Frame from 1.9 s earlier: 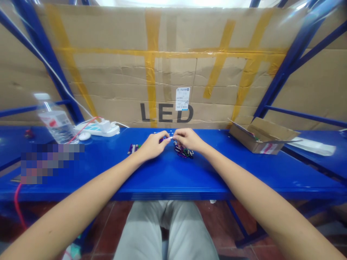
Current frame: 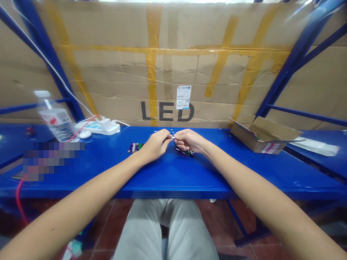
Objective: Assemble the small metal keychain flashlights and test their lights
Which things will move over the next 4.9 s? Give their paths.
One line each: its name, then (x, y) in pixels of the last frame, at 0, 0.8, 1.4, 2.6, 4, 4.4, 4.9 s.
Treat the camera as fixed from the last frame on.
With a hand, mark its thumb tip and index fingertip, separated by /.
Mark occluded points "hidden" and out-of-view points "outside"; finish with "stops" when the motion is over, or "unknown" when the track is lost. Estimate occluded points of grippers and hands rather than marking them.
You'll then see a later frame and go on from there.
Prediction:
right hand: (173, 137)/(177, 138) (175, 137)/(179, 137) (170, 134)/(176, 139) (171, 135)/(177, 139) (171, 137)/(177, 138) (172, 134)/(178, 137) (169, 131)/(176, 138)

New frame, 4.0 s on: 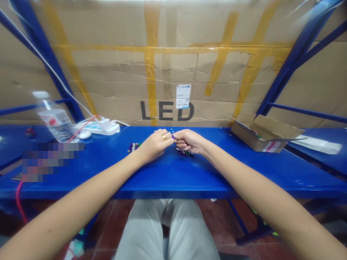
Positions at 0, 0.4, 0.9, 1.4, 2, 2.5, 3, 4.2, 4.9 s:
left hand: (167, 140)/(169, 147) (172, 140)/(174, 140) (170, 136)/(170, 139) (170, 136)/(169, 142) (169, 134)/(169, 136) (170, 136)/(170, 141) (170, 133)/(169, 134) (171, 135)/(170, 138) (171, 137)/(171, 139)
right hand: (171, 136)/(177, 137) (171, 133)/(177, 136) (169, 131)/(176, 138) (170, 131)/(176, 136) (170, 132)/(174, 139) (170, 133)/(175, 135) (172, 131)/(175, 137) (178, 140)/(175, 145) (169, 137)/(176, 143)

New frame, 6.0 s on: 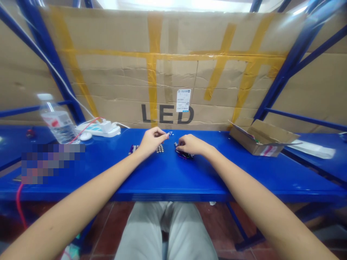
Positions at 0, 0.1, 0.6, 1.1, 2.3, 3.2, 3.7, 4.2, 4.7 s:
purple metal keychain flashlight: (165, 135) (165, 135) (164, 135) (165, 143) (166, 144) (169, 136) (168, 137) (164, 144) (161, 144)
left hand: (170, 135)/(166, 136) (170, 135)/(166, 136) (168, 136)/(165, 136) (165, 141)/(170, 142) (166, 143)/(168, 143) (168, 136)/(166, 133) (155, 121)/(165, 127) (157, 124)/(165, 130) (158, 128)/(161, 131)
right hand: (178, 149)/(180, 150) (178, 150)/(179, 151) (177, 141)/(176, 143) (173, 145)/(169, 147) (174, 147)/(170, 148) (167, 142)/(173, 138) (170, 140)/(169, 141) (166, 147)/(165, 145) (164, 148)/(165, 148)

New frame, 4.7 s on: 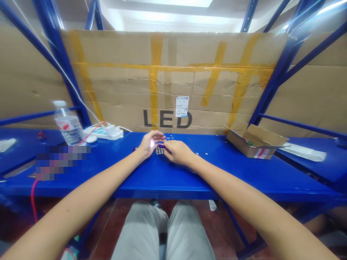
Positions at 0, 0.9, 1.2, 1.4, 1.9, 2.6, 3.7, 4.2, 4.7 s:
purple metal keychain flashlight: (162, 146) (163, 144) (162, 145) (162, 145) (162, 145) (162, 144) (161, 144) (167, 139) (164, 138)
left hand: (158, 131)/(162, 134) (155, 128)/(164, 134) (154, 125)/(164, 134) (153, 124)/(164, 134) (153, 124)/(164, 134) (153, 124)/(164, 134) (154, 124)/(166, 134) (168, 138)/(167, 139) (162, 140)/(163, 139)
right hand: (164, 150)/(165, 150) (166, 149)/(166, 150) (165, 149)/(163, 149) (165, 149)/(165, 150) (165, 149)/(164, 148) (165, 148)/(164, 147) (166, 147)/(164, 146) (169, 143)/(167, 137) (173, 138)/(172, 139)

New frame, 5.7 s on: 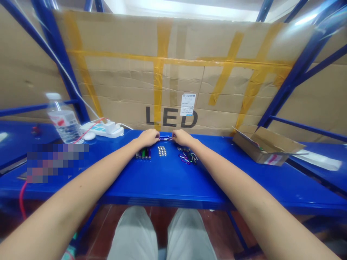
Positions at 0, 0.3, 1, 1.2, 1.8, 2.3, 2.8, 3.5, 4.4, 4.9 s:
left hand: (161, 141)/(158, 140) (161, 139)/(161, 137) (163, 140)/(166, 137) (161, 136)/(163, 134) (150, 160)/(153, 149) (173, 143)/(173, 131) (159, 145)/(161, 145) (153, 147)/(165, 148) (150, 145)/(150, 145) (153, 141)/(155, 141)

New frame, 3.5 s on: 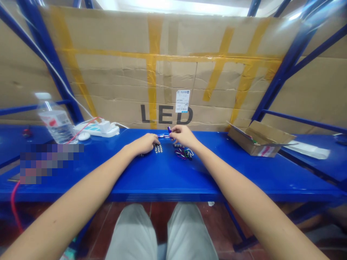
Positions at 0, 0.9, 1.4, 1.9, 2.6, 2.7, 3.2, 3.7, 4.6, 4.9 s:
purple metal flashlight body: (170, 131) (168, 133) (167, 134) (169, 134) (170, 133) (170, 133) (170, 132) (169, 133) (167, 138) (167, 138)
left hand: (150, 145)/(161, 145) (147, 143)/(146, 143) (149, 139)/(151, 139) (166, 136)/(169, 133) (167, 135)/(170, 133) (167, 135)/(170, 133) (167, 135)/(168, 133) (151, 136)/(154, 137) (150, 144)/(151, 144) (149, 145)/(151, 146)
right hand: (170, 135)/(170, 134) (169, 138)/(169, 136) (169, 139)/(168, 137) (172, 138)/(168, 137) (172, 136)/(168, 135) (172, 136)/(168, 135) (172, 134)/(169, 133) (170, 136)/(169, 134) (169, 140)/(165, 138) (169, 140)/(165, 139)

